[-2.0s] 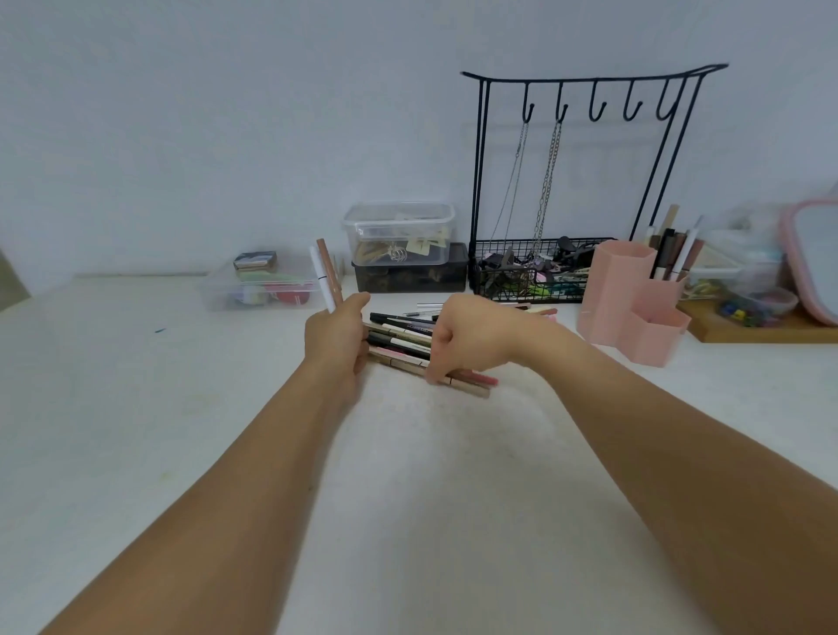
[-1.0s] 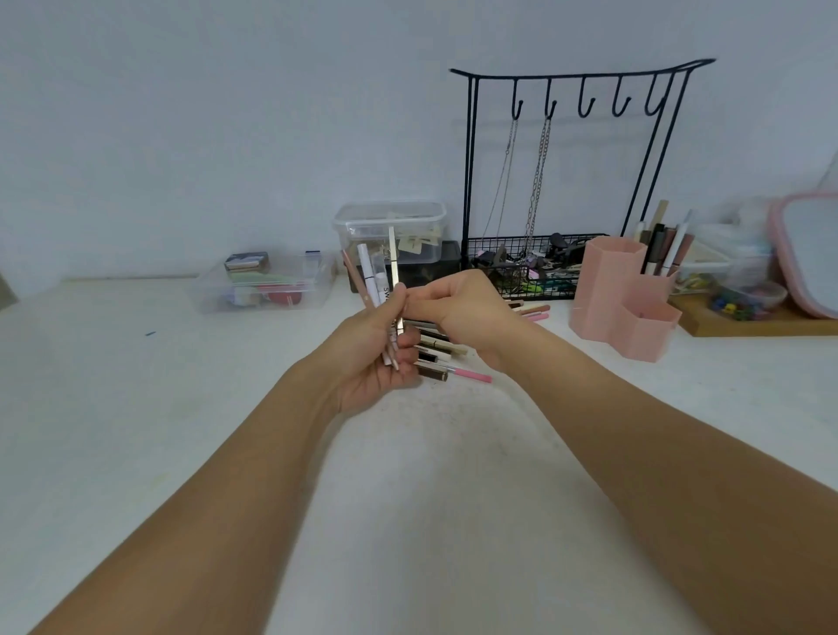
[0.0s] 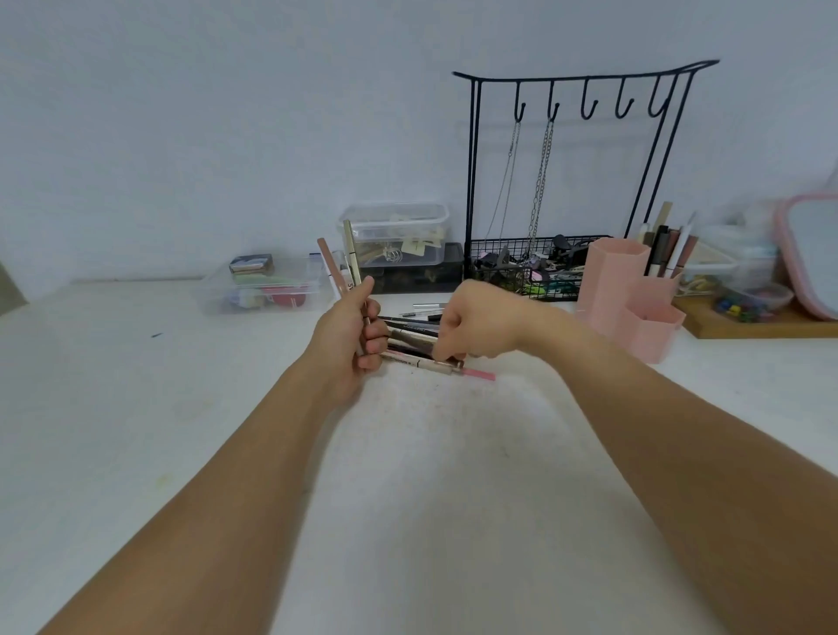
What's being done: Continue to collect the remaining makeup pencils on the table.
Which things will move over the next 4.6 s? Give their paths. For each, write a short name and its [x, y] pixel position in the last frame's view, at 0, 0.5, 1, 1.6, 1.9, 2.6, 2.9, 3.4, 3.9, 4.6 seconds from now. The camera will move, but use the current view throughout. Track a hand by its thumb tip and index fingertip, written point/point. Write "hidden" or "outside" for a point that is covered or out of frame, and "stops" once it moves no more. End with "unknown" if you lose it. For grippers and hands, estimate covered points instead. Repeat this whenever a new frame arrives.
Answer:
bunch of assorted makeup pencils: [344, 281] [377, 282] [348, 280] [338, 285] [348, 283] [365, 287] [326, 281] [361, 287] [381, 298] [336, 277]
dark bronze makeup pencil: [412, 348] [395, 282] [355, 274] hidden hidden hidden hidden hidden hidden hidden
beige metallic makeup pencil: [414, 361] [414, 361] [414, 361] [407, 364] [406, 276] [370, 289] hidden hidden hidden hidden
pink and silver makeup pencil: [443, 367] [443, 367] [443, 367] [443, 367] [443, 367] [443, 367] [422, 387] [427, 294] [411, 287] [343, 261]
left hand: [375, 281]/[371, 315] [395, 265]/[412, 327] [389, 286]/[376, 317] [380, 289]/[361, 322] [382, 268]/[385, 314] [405, 288]/[411, 319] [373, 283]/[352, 311] [400, 288]/[393, 320] [412, 287]/[437, 323] [376, 282]/[363, 311]
right hand: [439, 354]/[463, 358] [396, 315]/[405, 326] [413, 345]/[428, 339] [427, 375]/[447, 372] [414, 319]/[425, 332] [403, 353]/[409, 340] [420, 402]/[443, 390] [430, 313]/[433, 324] [412, 302]/[415, 314] [422, 326]/[432, 322]

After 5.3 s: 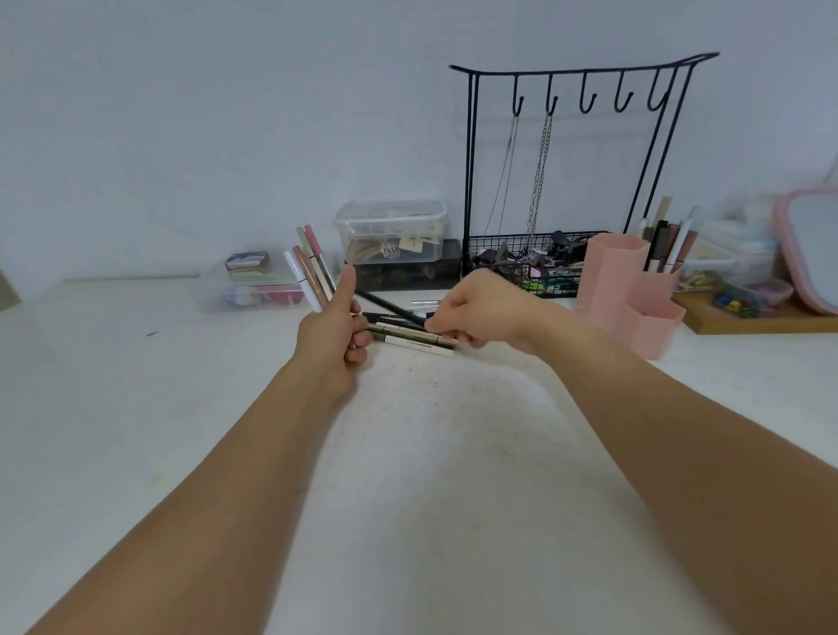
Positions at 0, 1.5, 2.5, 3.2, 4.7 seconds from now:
bunch of assorted makeup pencils: [318, 281] [326, 275] [366, 276] [338, 272] [356, 275]
slim black makeup pencil: [390, 306] [327, 264] hidden hidden hidden
white makeup pencil with dark cap: [403, 343] [402, 343] [386, 286] [352, 269] hidden
olive gold makeup pencil: [410, 334] [410, 334] [410, 334] [410, 334] [362, 265]
left hand: [357, 264]/[353, 310] [367, 279]/[357, 308] [397, 265]/[401, 320] [376, 266]/[374, 300] [415, 283]/[408, 308]
right hand: [435, 329]/[449, 341] [429, 356]/[438, 354] [393, 320]/[398, 333] [431, 352]/[438, 348] [390, 329]/[393, 335]

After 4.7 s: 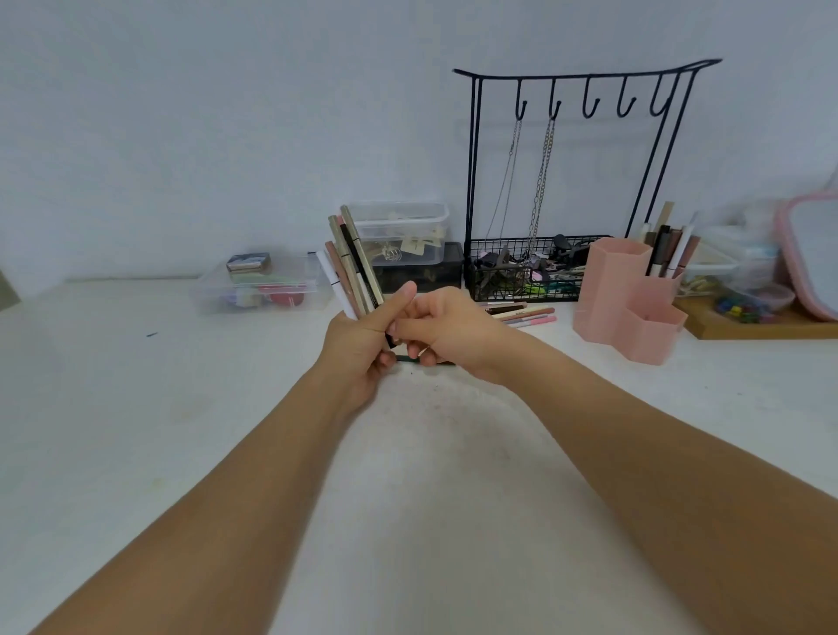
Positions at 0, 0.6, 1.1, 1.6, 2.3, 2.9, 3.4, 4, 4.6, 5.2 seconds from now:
bunch of assorted makeup pencils: [357, 278] [319, 272] [343, 277] [355, 274] [351, 277] [351, 282] [347, 293] [329, 284] [330, 286] [350, 281]
olive gold makeup pencil: [365, 268] [317, 262] hidden hidden hidden hidden hidden hidden hidden hidden
dark green makeup pencil: [410, 359] [403, 358] [435, 361] [420, 247] [363, 287] [361, 288] hidden hidden hidden hidden
thin silver makeup pencil: hidden hidden hidden [441, 324] [441, 324] [416, 283] [380, 271] [339, 274] [338, 269] [366, 261]
black makeup pencil with white lettering: hidden hidden [426, 332] [426, 332] [426, 332] [426, 332] [426, 332] [426, 332] [418, 332] [396, 263]
left hand: [417, 286]/[410, 311] [369, 269]/[361, 300] [386, 288]/[389, 307] [408, 270]/[410, 300] [395, 277]/[397, 304] [394, 287]/[393, 314] [384, 282]/[399, 307] [373, 283]/[375, 304] [381, 279]/[376, 307] [402, 270]/[407, 305]
right hand: [391, 332]/[394, 338] [418, 362]/[418, 352] [467, 364]/[476, 361] [432, 286]/[434, 289] [460, 316]/[465, 304] [454, 315]/[455, 322] [404, 329]/[401, 325] [443, 320]/[445, 324] [441, 346]/[445, 350] [407, 306]/[410, 319]

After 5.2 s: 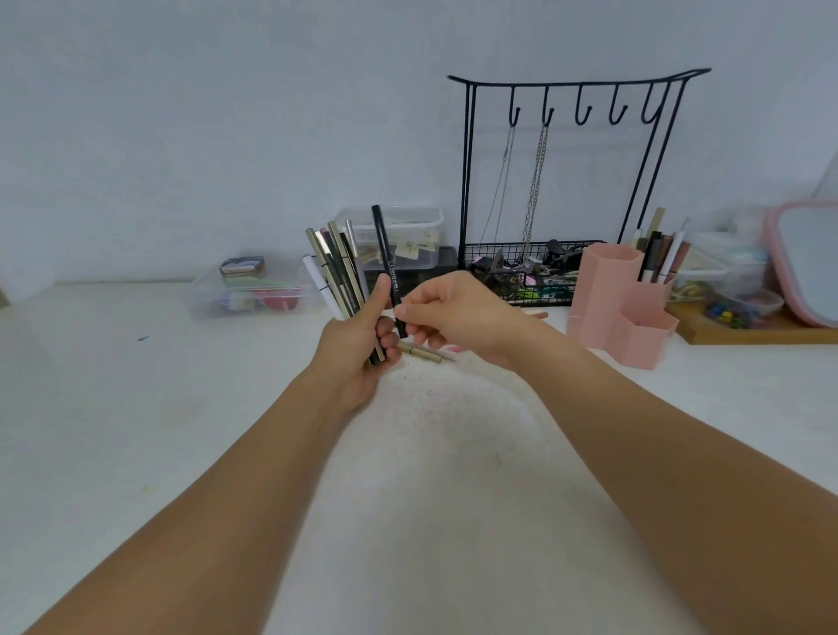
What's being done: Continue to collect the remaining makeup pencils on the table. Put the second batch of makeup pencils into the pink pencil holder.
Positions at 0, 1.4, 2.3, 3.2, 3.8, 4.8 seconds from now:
bunch of assorted makeup pencils: [343, 285] [336, 288] [380, 288] [430, 298] [559, 302] [652, 170]
black makeup pencil with white lettering: [389, 268] [353, 290] [390, 272] hidden hidden hidden
white makeup pencil: hidden [422, 319] [405, 302] hidden hidden hidden
left hand: [396, 275]/[400, 310] [386, 305]/[378, 317] [426, 310]/[421, 318] [360, 302]/[424, 298] [461, 306]/[476, 307] [487, 306]/[514, 322]
right hand: [400, 311]/[403, 324] [452, 336]/[450, 345] [405, 336]/[406, 300] [389, 277]/[395, 285] [515, 288]/[523, 296] [605, 161]/[619, 170]

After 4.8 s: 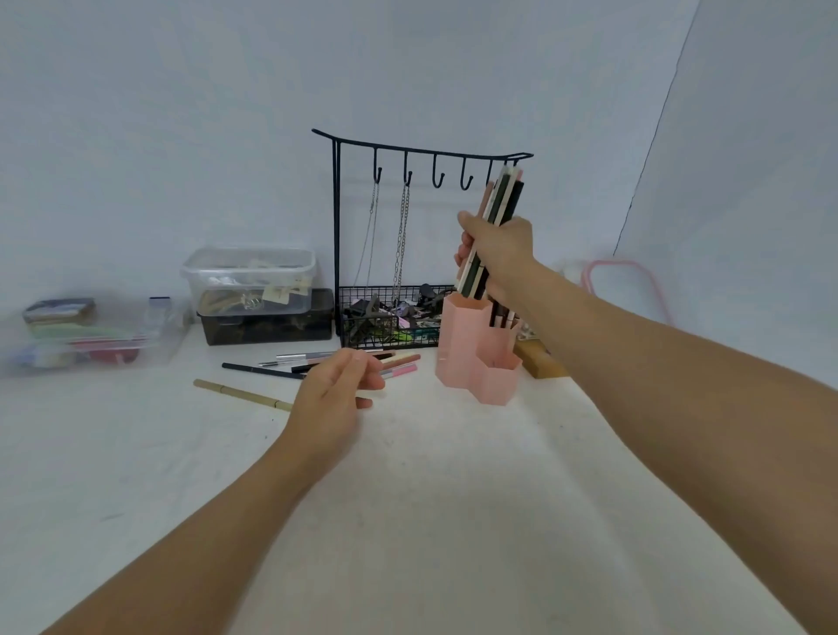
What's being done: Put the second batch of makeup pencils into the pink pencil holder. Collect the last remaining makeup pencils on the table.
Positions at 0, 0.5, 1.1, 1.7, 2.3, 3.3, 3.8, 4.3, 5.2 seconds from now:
bunch of assorted makeup pencils: [490, 236] [458, 273] [460, 286] [463, 302] stops
tan gold makeup pencil: [249, 397] [249, 397] [249, 397] [249, 397] [251, 409] [229, 339] [236, 342] [226, 340] [223, 334]
pink and silver makeup pencil: [386, 374] [386, 374] [386, 374] [386, 374] [386, 374] [386, 374] [346, 392] [263, 340] [193, 343]
left hand: [355, 355]/[382, 370] [362, 358]/[385, 373] [356, 356]/[374, 366] [247, 370]/[246, 372] [246, 390]/[255, 381] [261, 356]/[287, 376] [270, 359]/[283, 379] [279, 350]/[288, 366] [253, 344]/[233, 380]
right hand: [458, 222]/[469, 231] [436, 286]/[454, 285] [433, 250]/[470, 210] [375, 383]/[359, 375] [295, 406]/[304, 412] [355, 370]/[349, 359] [399, 377]/[391, 378] [305, 364]/[303, 372] [386, 367]/[378, 364]

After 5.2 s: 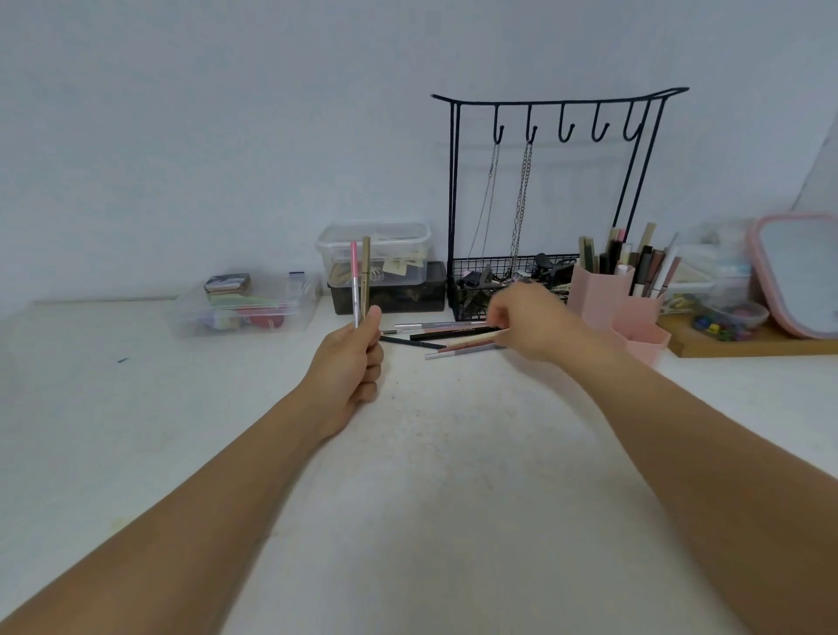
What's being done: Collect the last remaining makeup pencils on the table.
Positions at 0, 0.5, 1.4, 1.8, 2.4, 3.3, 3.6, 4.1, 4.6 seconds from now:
tan gold makeup pencil: [365, 295] [363, 298] [375, 297] [355, 297] [360, 297] [361, 305] [361, 313] hidden hidden
pink and silver makeup pencil: [355, 295] [356, 298] [364, 295] [348, 299] [346, 310] [351, 310] [348, 317] [360, 306] [355, 310]
thin silver makeup pencil: [471, 350] [455, 298] [379, 294] [350, 292] [366, 293] hidden hidden [381, 299] [386, 302]
rose brown makeup pencil: [478, 342] [478, 342] [478, 343] [478, 344] [396, 315] [365, 310] [363, 319] [370, 305] [366, 316]
cream makeup pencil: [470, 340] [470, 340] [470, 340] [470, 340] [470, 340] [470, 340] [475, 338] [464, 311] [378, 313]
left hand: [380, 310]/[364, 343] [383, 319]/[378, 342] [393, 321]/[410, 332] [380, 315]/[359, 345] [409, 308]/[402, 337] [401, 320]/[392, 356] [404, 326]/[404, 360] [398, 316]/[378, 359] [400, 312]/[419, 341]
right hand: [502, 338]/[493, 335] [478, 327]/[475, 330] [434, 336]/[432, 338] [501, 344]/[490, 343] [406, 326]/[401, 328] [448, 310]/[446, 311] [494, 338]/[487, 330] [479, 316]/[478, 321] [407, 303]/[406, 297]

